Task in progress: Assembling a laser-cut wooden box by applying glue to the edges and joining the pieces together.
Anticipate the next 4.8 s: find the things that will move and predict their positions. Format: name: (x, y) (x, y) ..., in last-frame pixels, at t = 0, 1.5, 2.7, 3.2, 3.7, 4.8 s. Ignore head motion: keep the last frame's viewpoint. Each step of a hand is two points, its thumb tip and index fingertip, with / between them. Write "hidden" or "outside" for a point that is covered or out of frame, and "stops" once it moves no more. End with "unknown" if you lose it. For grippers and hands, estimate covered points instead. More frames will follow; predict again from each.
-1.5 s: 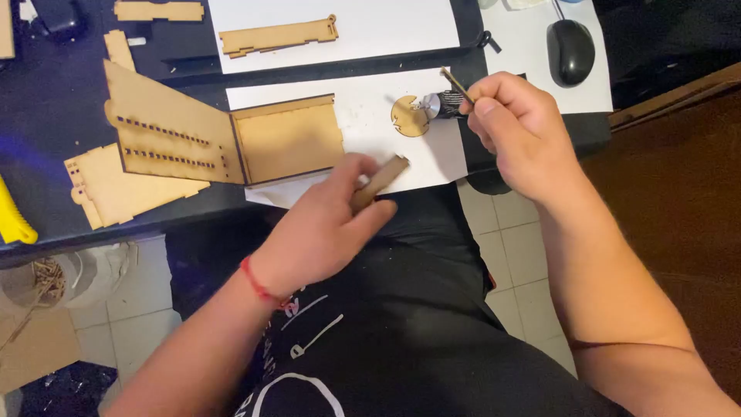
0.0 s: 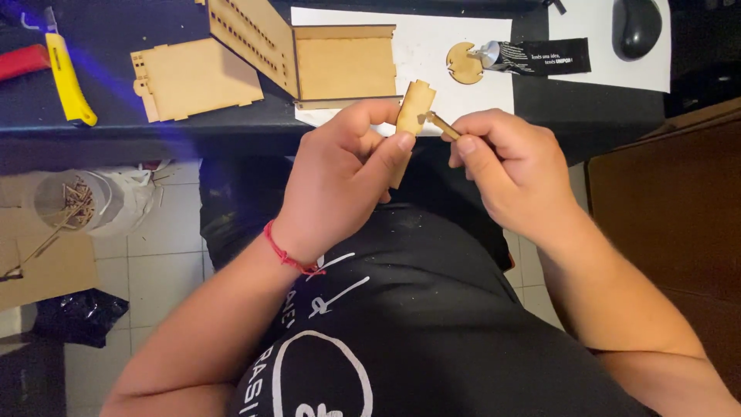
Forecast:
narrow notched wooden side piece: (410, 125) (412, 141) (413, 146) (413, 145) (413, 148) (414, 152)
thin wooden glue applicator stick: (452, 132) (453, 145) (448, 145) (448, 149) (452, 134) (448, 156)
left hand: (405, 137)/(408, 118) (408, 161)/(416, 131) (399, 166)/(413, 152) (404, 163)/(417, 148) (402, 169)/(416, 156) (404, 171)/(415, 157)
right hand: (464, 138)/(451, 149) (464, 156)/(455, 165) (454, 152)/(450, 152) (458, 154)/(451, 161) (465, 140)/(460, 149) (453, 158)/(451, 161)

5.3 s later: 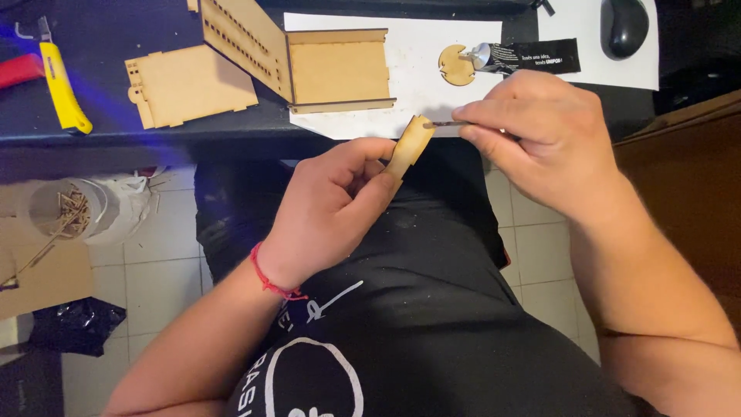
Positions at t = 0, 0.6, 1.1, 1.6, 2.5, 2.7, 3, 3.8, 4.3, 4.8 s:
narrow notched wooden side piece: (405, 154) (403, 157) (402, 157) (392, 133) (397, 81) (394, 82) (393, 84) (405, 103) (406, 105) (416, 114)
thin wooden glue applicator stick: (459, 123) (458, 116) (456, 116) (482, 116) (451, 144) (455, 138) (451, 141) (442, 139) (450, 147) (454, 130)
left hand: (395, 173)/(401, 168) (389, 176)/(403, 165) (385, 179)/(398, 166) (385, 150)/(373, 181) (394, 95)/(393, 97) (391, 96)/(390, 101) (392, 97)/(388, 103) (395, 110)/(401, 123) (397, 112)/(401, 125) (405, 118)/(407, 137)
right hand: (464, 124)/(458, 114) (461, 106)/(463, 104) (459, 102)/(468, 102) (481, 110)/(482, 109) (466, 151)/(455, 137) (472, 144)/(460, 131) (467, 143)/(455, 133) (471, 119)/(440, 121) (474, 136)/(451, 127) (472, 116)/(458, 118)

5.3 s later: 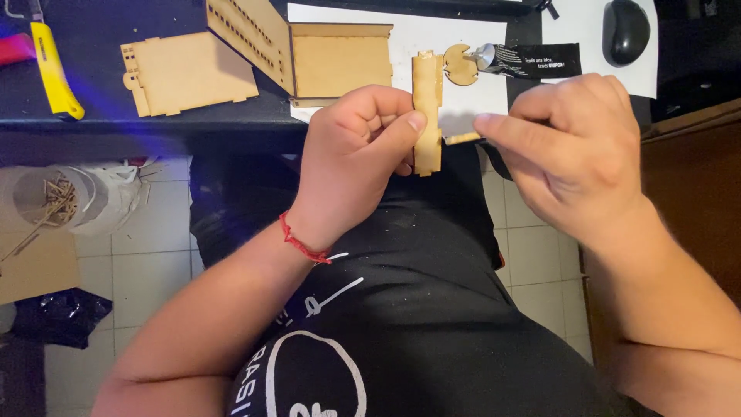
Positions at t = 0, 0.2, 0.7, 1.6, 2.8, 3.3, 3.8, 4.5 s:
narrow notched wooden side piece: (427, 112) (430, 112) (432, 116) (436, 120) (430, 115) (427, 111) (427, 110) (416, 91)
thin wooden glue applicator stick: (470, 137) (464, 161) (465, 138) (468, 138) (470, 141) (466, 145) (461, 169) (506, 98)
left hand: (416, 120)/(418, 130) (419, 118)/(418, 126) (420, 123)/(425, 130) (423, 125)/(430, 133) (418, 124)/(420, 130) (416, 122)/(417, 125) (414, 118)/(422, 127) (401, 95)/(404, 91)
right hand: (494, 124)/(478, 123) (483, 154)/(472, 150) (484, 137)/(467, 132) (492, 115)/(477, 122) (492, 126)/(484, 122) (481, 141)/(480, 131) (475, 162)/(475, 162) (522, 105)/(512, 91)

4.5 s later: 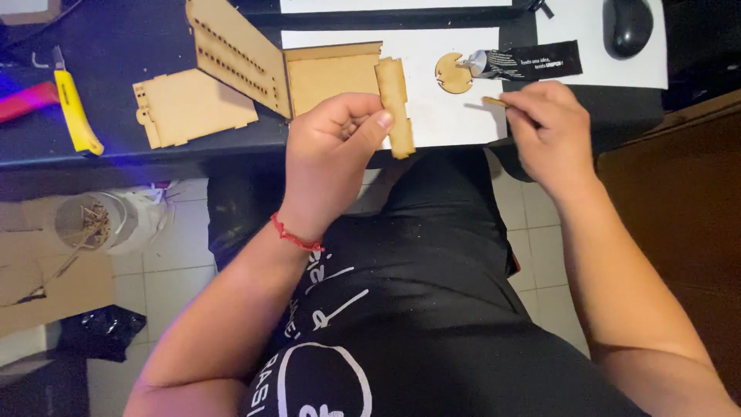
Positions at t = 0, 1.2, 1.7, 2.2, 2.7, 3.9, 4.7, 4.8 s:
narrow notched wooden side piece: (396, 109) (432, 70) (389, 71) (384, 74) stops
wooden box with perforated hinged lid: (293, 73) (293, 73) (309, 76) (309, 80) (304, 79) stops
left hand: (382, 114)/(385, 110) (399, 31)/(404, 45) (376, 126)/(364, 90) (361, 124)/(364, 94) (364, 117)/(363, 89) (356, 116)/(364, 90) (352, 113)/(363, 88) (368, 128)/(364, 87)
right hand: (515, 109)/(503, 97) (430, 67)/(446, 84) (399, 88)/(401, 85) (392, 92)/(392, 90) (378, 72)/(386, 86) (371, 60)/(398, 81) (383, 56)/(389, 69) (386, 57)/(387, 74)

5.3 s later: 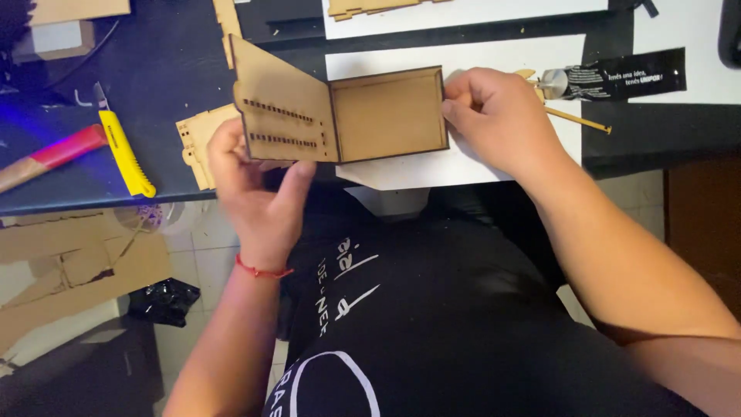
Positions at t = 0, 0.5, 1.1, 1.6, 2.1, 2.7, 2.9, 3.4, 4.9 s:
wooden box with perforated hinged lid: (351, 114) (400, 111) (401, 106) (404, 104) (396, 111) (385, 116) (382, 117) (383, 122) (425, 247)
left hand: (306, 159)/(254, 124) (428, 164)/(400, 135) (446, 156)/(435, 61) (449, 149)/(437, 61) (359, 190)/(352, 42) (356, 172)/(332, 58) (355, 174)/(332, 58) (344, 183)/(332, 63) (369, 319)/(372, 201)
right hand: (453, 106)/(457, 117) (473, 92)/(444, 101) (466, 107)/(432, 88) (461, 120)/(432, 75) (481, 141)/(480, 60) (351, 182)/(335, 80) (350, 182)/(328, 76) (395, 178)/(380, 75) outside

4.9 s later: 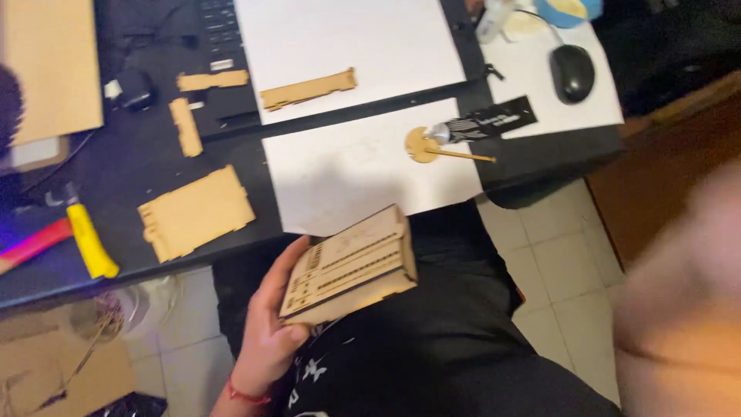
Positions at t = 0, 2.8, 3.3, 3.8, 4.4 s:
wooden box with perforated hinged lid: (350, 266) (325, 248) (394, 229) (405, 311) (387, 263)
left hand: (302, 329)/(306, 241) (285, 316)/(281, 231) (360, 294)/(312, 208) (381, 361)/(348, 260) (359, 291)/(302, 248)
right hand: (661, 68)/(647, 34) (660, 221)/(686, 244) (430, 239)/(414, 165) (445, 357)/(436, 232) (445, 311)/(437, 269)

